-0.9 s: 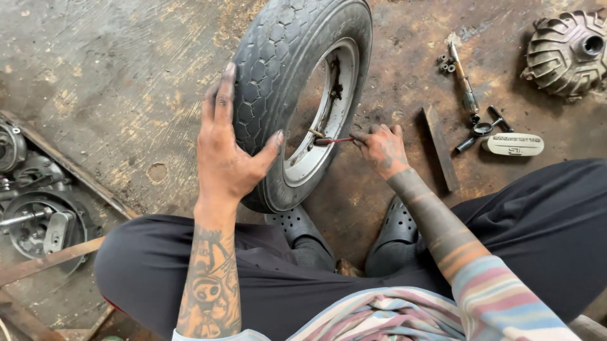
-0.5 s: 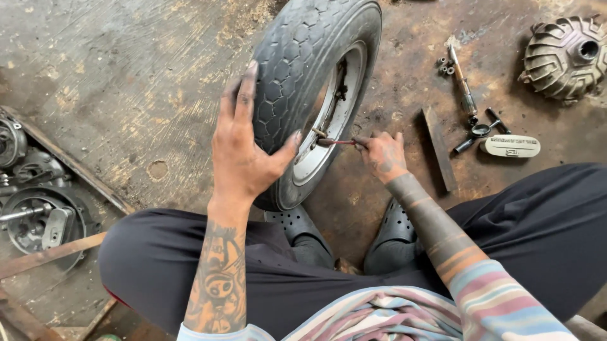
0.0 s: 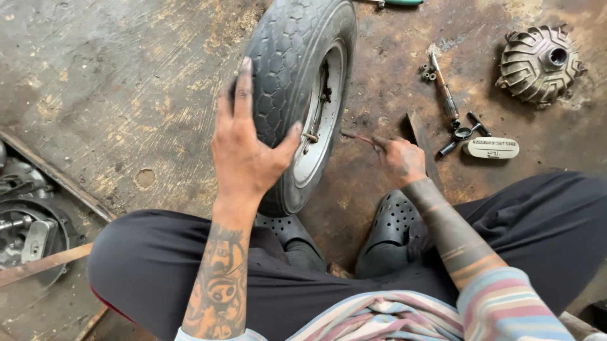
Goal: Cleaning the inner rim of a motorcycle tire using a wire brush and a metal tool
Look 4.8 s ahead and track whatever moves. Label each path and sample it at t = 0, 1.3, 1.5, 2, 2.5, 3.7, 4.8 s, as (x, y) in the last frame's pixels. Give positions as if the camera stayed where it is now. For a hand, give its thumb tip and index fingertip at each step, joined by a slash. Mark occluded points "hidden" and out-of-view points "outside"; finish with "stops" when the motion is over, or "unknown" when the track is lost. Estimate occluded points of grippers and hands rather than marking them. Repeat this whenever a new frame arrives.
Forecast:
black scooter tire with silver rim: (299, 102) (316, 87) (319, 90) (319, 92) (327, 80) (338, 67) (346, 73)
small red-handled wire brush: (362, 138) (357, 116) (355, 123) (360, 121) (381, 103) hidden (367, 143)
left hand: (294, 123)/(246, 60) (322, 109)/(286, 35) (321, 110)/(288, 33) (320, 111)/(297, 28) (343, 108)/(334, 22) (353, 102)/(340, 13) (349, 101)/(336, 13)
right hand: (379, 147)/(374, 139) (369, 128)/(366, 123) (368, 124)/(363, 122) (373, 121)/(368, 119) (386, 109)/(388, 109) (368, 154)/(363, 143) (369, 155)/(365, 146)

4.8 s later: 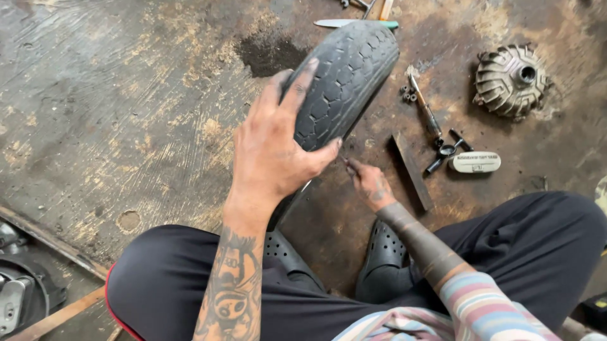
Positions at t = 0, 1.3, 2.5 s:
black scooter tire with silver rim: (327, 118) (308, 117) (310, 123)
small red-handled wire brush: (347, 163) (321, 175) (321, 169)
left hand: (332, 144)/(312, 63) (285, 131)/(255, 57) (288, 142)/(259, 68)
right hand: (351, 174)/(346, 166) (327, 179)/(327, 193) (343, 171)/(343, 177)

